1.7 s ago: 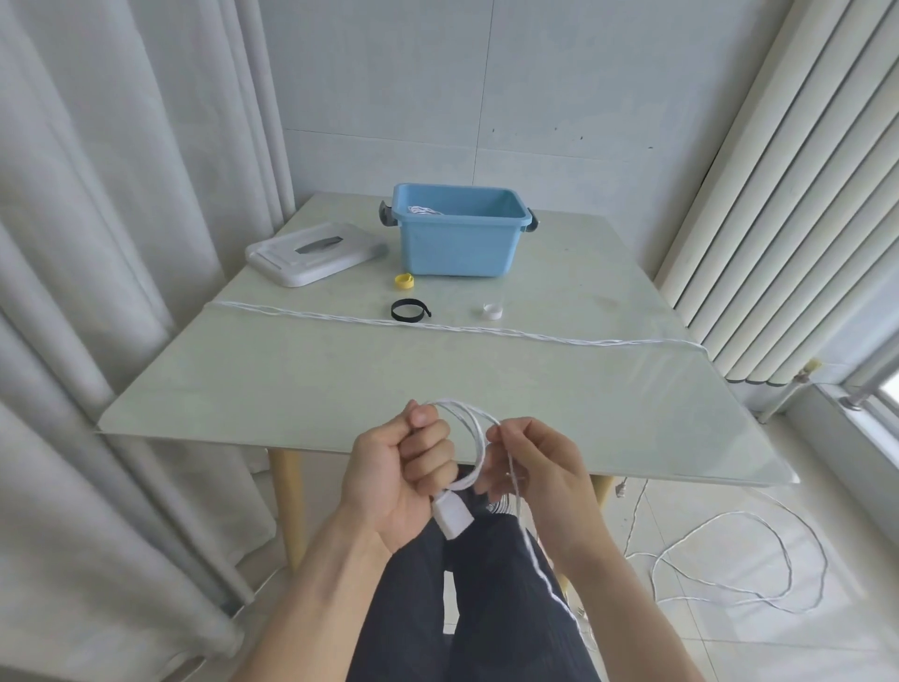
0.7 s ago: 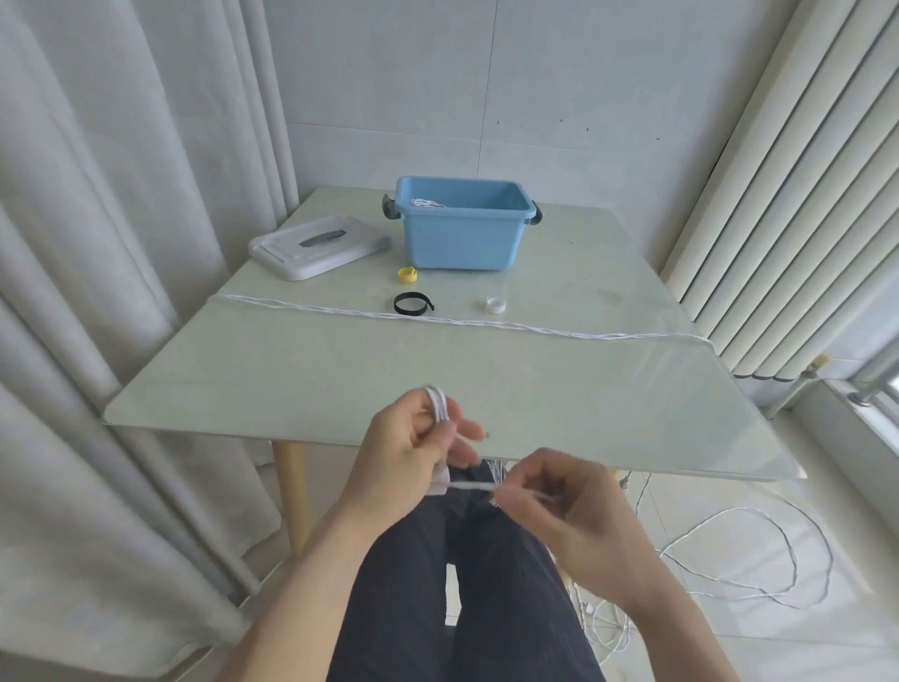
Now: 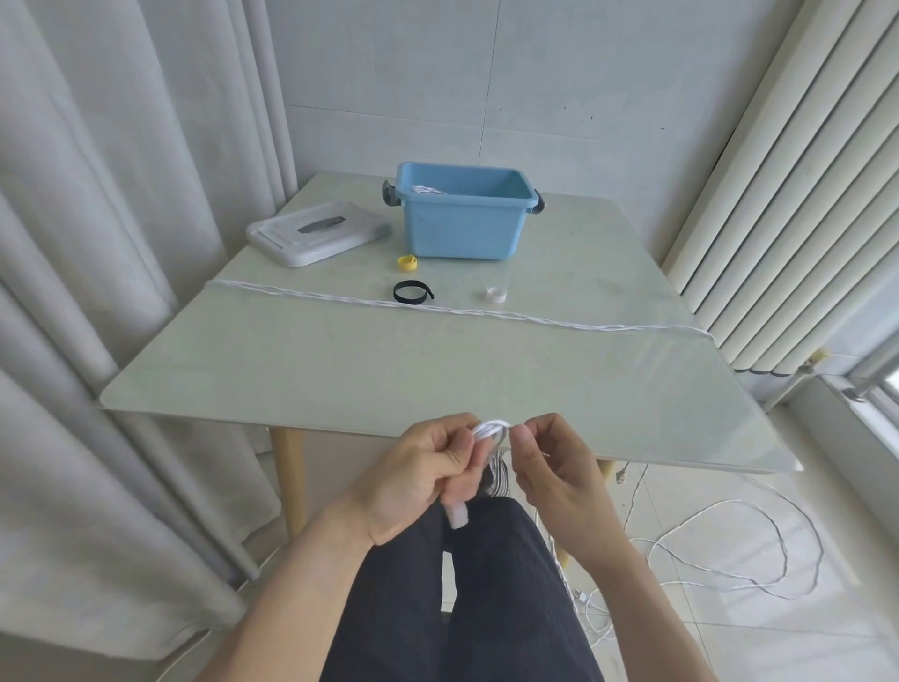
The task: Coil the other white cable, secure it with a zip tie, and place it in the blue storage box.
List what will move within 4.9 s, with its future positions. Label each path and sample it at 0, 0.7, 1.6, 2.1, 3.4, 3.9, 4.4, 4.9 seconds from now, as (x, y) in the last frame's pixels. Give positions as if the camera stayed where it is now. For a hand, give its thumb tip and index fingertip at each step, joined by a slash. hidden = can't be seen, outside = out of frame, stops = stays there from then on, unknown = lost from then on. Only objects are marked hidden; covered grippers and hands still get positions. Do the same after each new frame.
white extension cable with plug: (485, 433) (404, 399) (511, 501) (494, 467) (498, 489) (462, 457) (404, 404) (492, 470)
left hand: (481, 430)/(474, 465) (362, 353)/(398, 336) (511, 456)/(523, 502) (467, 417)/(461, 451) (489, 458)/(484, 489) (430, 397)/(427, 441) (381, 372)/(387, 362) (500, 479)/(505, 491)
right hand: (514, 426)/(520, 450) (497, 523)/(511, 535) (534, 454)/(524, 487) (522, 450)/(498, 494) (530, 464)/(524, 478) (557, 464)/(560, 492) (494, 552)/(497, 568) (523, 485)/(518, 501)

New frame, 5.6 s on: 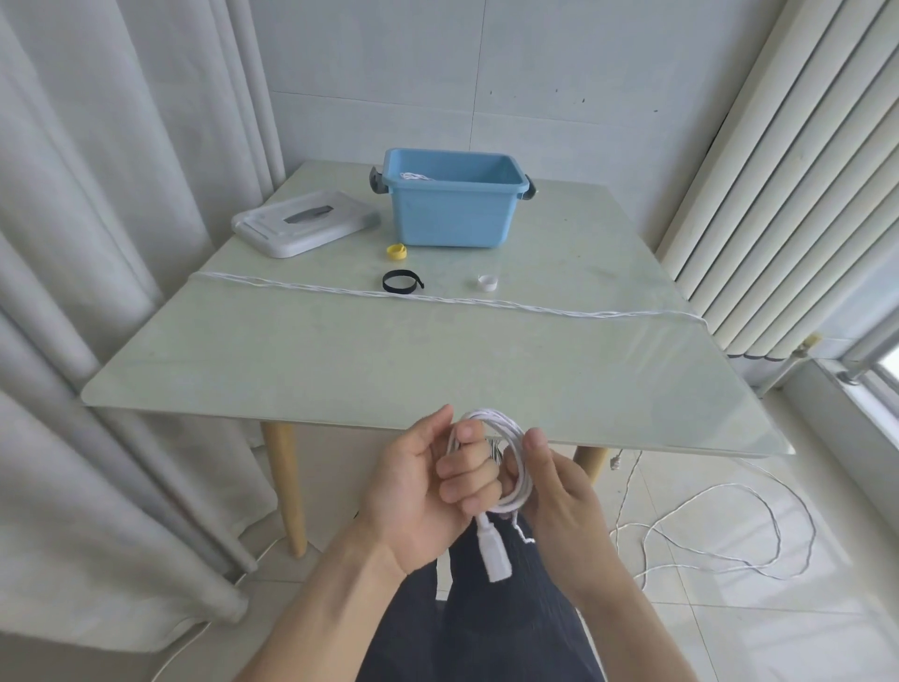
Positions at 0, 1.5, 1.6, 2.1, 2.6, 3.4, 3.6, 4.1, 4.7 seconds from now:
white extension cable with plug: (508, 457) (495, 511) (493, 522) (487, 502) (412, 442) (466, 498) (480, 514) (470, 515) (439, 495)
left hand: (462, 406)/(473, 439) (498, 450)/(469, 498) (493, 461)/(454, 499) (466, 443)/(425, 486) (372, 392)/(384, 398) (474, 461)/(459, 519) (484, 481)/(481, 546) (462, 450)/(417, 491) (441, 445)/(439, 456)
right hand: (536, 430)/(505, 494) (503, 479)/(527, 465) (496, 476)/(505, 466) (505, 453)/(484, 477) (504, 501)/(497, 522) (470, 504)/(502, 493) (468, 515)/(495, 516) (494, 483)/(492, 505) (458, 561)/(473, 589)

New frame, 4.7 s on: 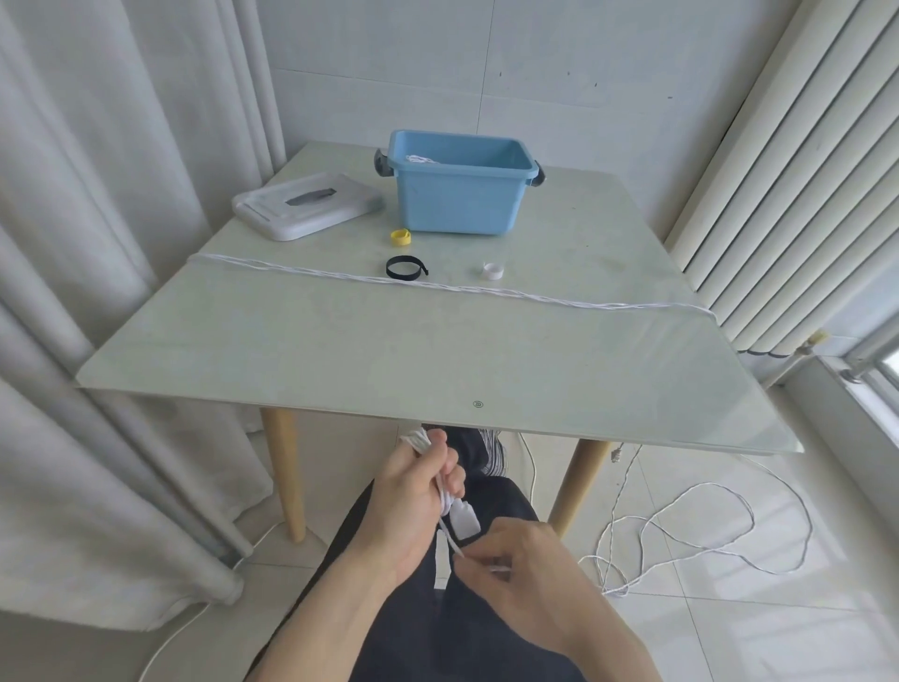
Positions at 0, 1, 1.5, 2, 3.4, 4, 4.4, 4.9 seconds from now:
white extension cable with plug: (441, 487) (449, 547) (460, 526) (483, 533) (449, 543) (442, 503) (378, 475) (438, 520)
left hand: (444, 436)/(441, 447) (498, 516)/(465, 555) (476, 454)/(501, 530) (473, 463)/(480, 527) (466, 519)/(475, 534) (415, 463)/(409, 482) (368, 446)/(360, 444) (456, 517)/(458, 507)
right hand: (459, 553)/(473, 582) (458, 540)/(519, 523) (441, 555)/(483, 551) (486, 482)/(509, 512) (486, 502)/(479, 511) (498, 496)/(497, 518) (483, 551)/(483, 564) (476, 503)/(464, 512)

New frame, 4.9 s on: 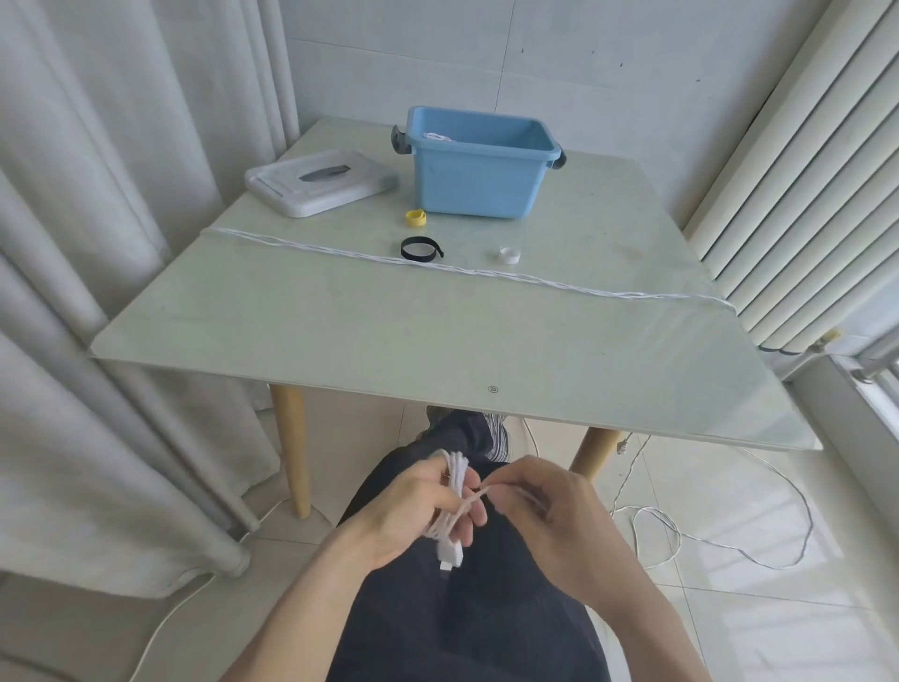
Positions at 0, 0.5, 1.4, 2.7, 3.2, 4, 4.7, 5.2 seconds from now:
white extension cable with plug: (452, 503) (488, 503) (422, 457) (480, 491) (425, 472) (482, 483) (466, 524) (464, 551)
left hand: (470, 500)/(471, 491) (494, 452)/(467, 495) (400, 419)/(401, 422) (478, 430)/(437, 479) (364, 427)/(392, 433) (517, 456)/(497, 498) (477, 478)/(423, 504) (482, 496)/(443, 540)
right hand: (492, 488)/(479, 496) (531, 446)/(530, 486) (528, 526)/(519, 527) (523, 453)/(525, 469) (492, 512)/(478, 499) (503, 458)/(517, 508) (543, 473)/(569, 513) (552, 450)/(581, 477)

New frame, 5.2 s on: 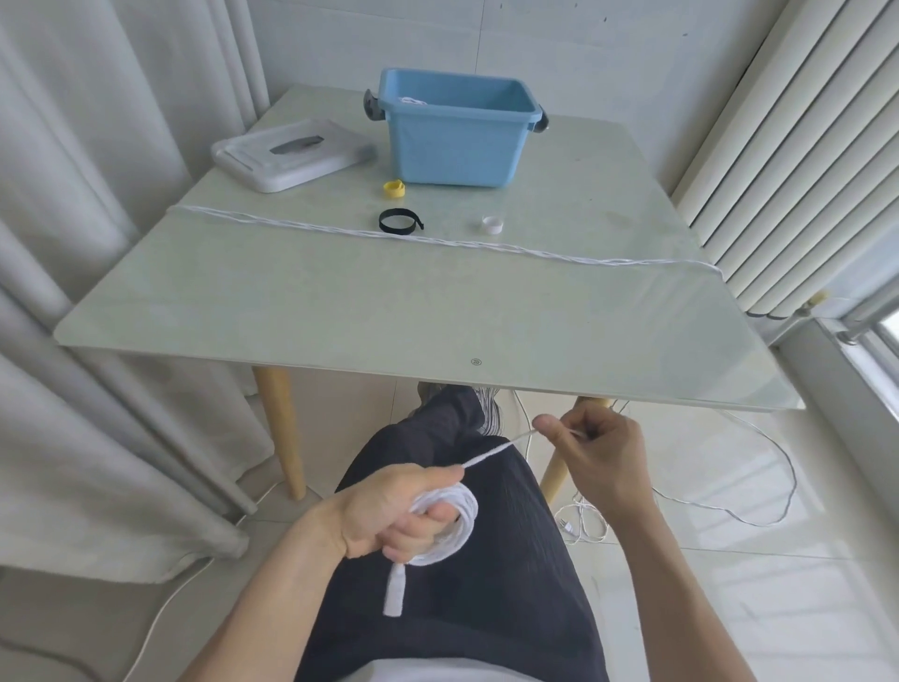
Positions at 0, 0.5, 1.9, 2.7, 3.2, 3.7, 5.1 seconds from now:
white extension cable with plug: (449, 523) (407, 449) (446, 482) (396, 463) (450, 510) (429, 471) (448, 498)
left hand: (466, 468)/(428, 513) (359, 410)/(368, 436) (434, 421)/(410, 471) (379, 414)/(387, 435) (469, 444)/(481, 524) (402, 410)/(387, 457) (462, 437)/(491, 500)
right hand: (536, 420)/(567, 446) (476, 466)/(480, 496) (503, 442)/(534, 488) (465, 531)/(459, 548) (473, 476)/(473, 489) (524, 435)/(547, 451) (453, 451)/(469, 463)

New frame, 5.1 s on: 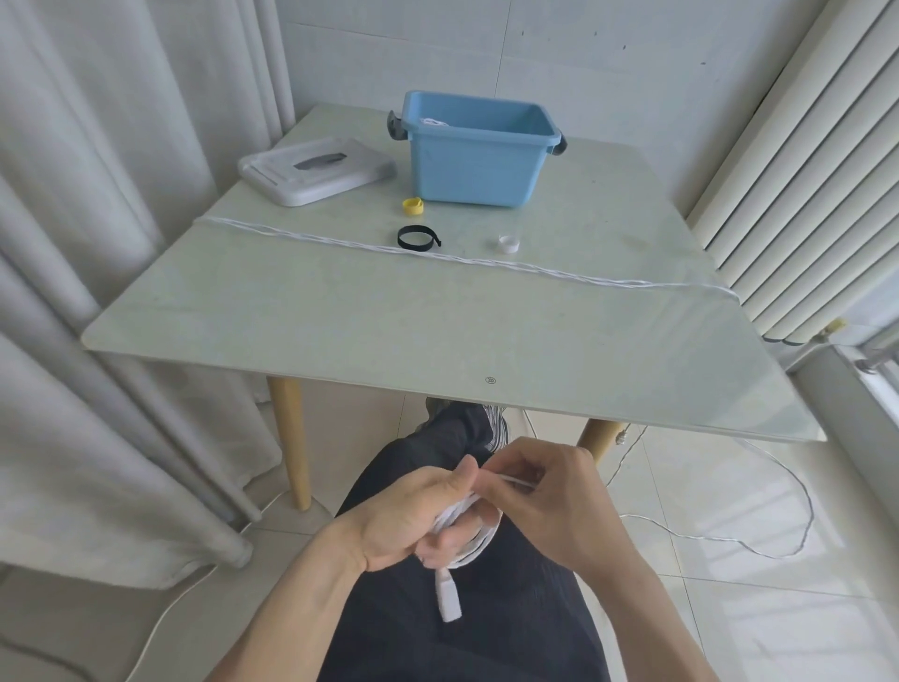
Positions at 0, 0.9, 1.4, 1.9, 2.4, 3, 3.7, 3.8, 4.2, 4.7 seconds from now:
white extension cable with plug: (461, 518) (425, 471) (441, 475) (438, 438) (415, 359) (496, 437) (488, 419) (475, 403) (456, 377) (479, 374)
left hand: (476, 456)/(503, 522) (394, 417)/(382, 457) (465, 446)/(427, 484) (394, 385)/(385, 427) (433, 340)/(420, 332) (538, 416)/(529, 452) (440, 363)/(438, 411) (418, 347)/(424, 394) (460, 344)/(450, 333) (513, 381)/(508, 378)
right hand: (467, 470)/(483, 482) (597, 400)/(594, 433) (659, 362)/(629, 391) (578, 418)/(572, 453) (493, 476)/(469, 462) (518, 412)/(539, 408) (533, 415)/(508, 406) (525, 419)/(502, 399) (475, 435)/(472, 412) (515, 403)/(496, 430)

